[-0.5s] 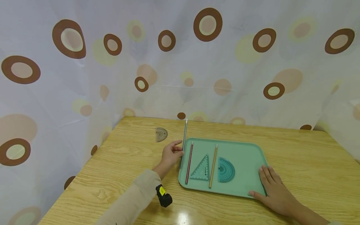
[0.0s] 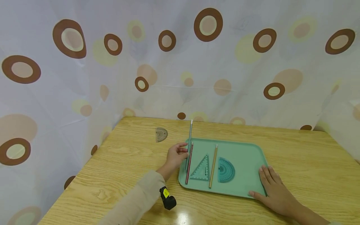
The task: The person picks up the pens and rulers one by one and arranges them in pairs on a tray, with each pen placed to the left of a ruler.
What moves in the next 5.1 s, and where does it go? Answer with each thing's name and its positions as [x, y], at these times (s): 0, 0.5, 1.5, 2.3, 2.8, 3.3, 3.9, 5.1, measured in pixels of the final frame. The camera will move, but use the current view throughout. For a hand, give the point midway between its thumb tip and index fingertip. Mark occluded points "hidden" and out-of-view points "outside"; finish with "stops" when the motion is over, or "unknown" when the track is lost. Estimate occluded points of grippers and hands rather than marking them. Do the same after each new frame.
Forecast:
teal pencil: [190, 146] [193, 148] [199, 151] [206, 154] [210, 156] [213, 158] [216, 158] [223, 159]
left hand: [192, 148] [196, 150] [202, 152] [209, 157] [213, 158] [216, 160] [218, 160] [227, 161]

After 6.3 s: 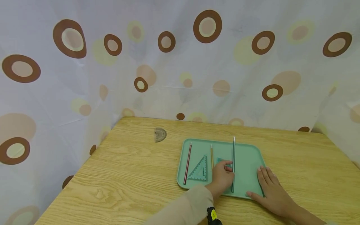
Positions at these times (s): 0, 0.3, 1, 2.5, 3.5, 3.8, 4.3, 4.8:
teal pencil: [233, 164] [234, 167] hidden [235, 171] stops

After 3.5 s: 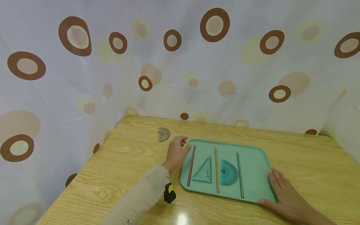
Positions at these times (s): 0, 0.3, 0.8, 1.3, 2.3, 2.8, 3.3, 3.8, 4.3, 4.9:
left hand: [193, 141] [189, 139] [182, 136] [176, 135] [172, 138] [173, 141] [173, 143] [173, 146] [172, 147] [173, 140]

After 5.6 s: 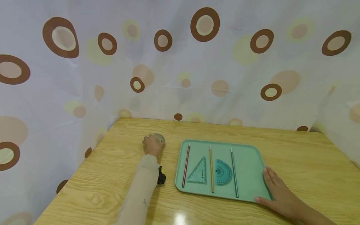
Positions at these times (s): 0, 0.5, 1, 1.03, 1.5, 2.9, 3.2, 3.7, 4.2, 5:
left hand: [164, 139] [164, 138] [164, 141] [164, 141] [162, 142] [159, 144] [158, 145] [159, 146] stops

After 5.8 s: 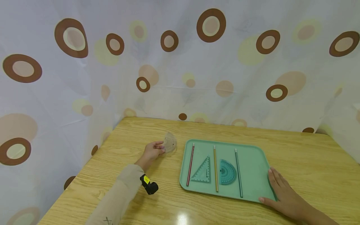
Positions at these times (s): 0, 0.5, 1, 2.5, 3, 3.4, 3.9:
clear gray protractor: [170, 142] [174, 142] [180, 143] [196, 147] [208, 150] [216, 153] [226, 156]
left hand: [169, 145] [172, 146] [179, 146] [195, 151] [205, 154] [213, 156] [222, 160]

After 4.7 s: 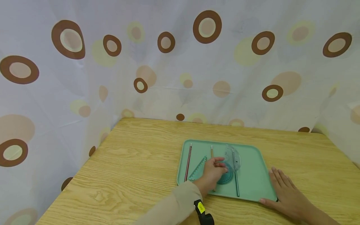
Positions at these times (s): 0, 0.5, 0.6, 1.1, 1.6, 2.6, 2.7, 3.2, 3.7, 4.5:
clear gray protractor: hidden [238, 161] [240, 161] [244, 163] [248, 165] [253, 170] [254, 170] [254, 171] stops

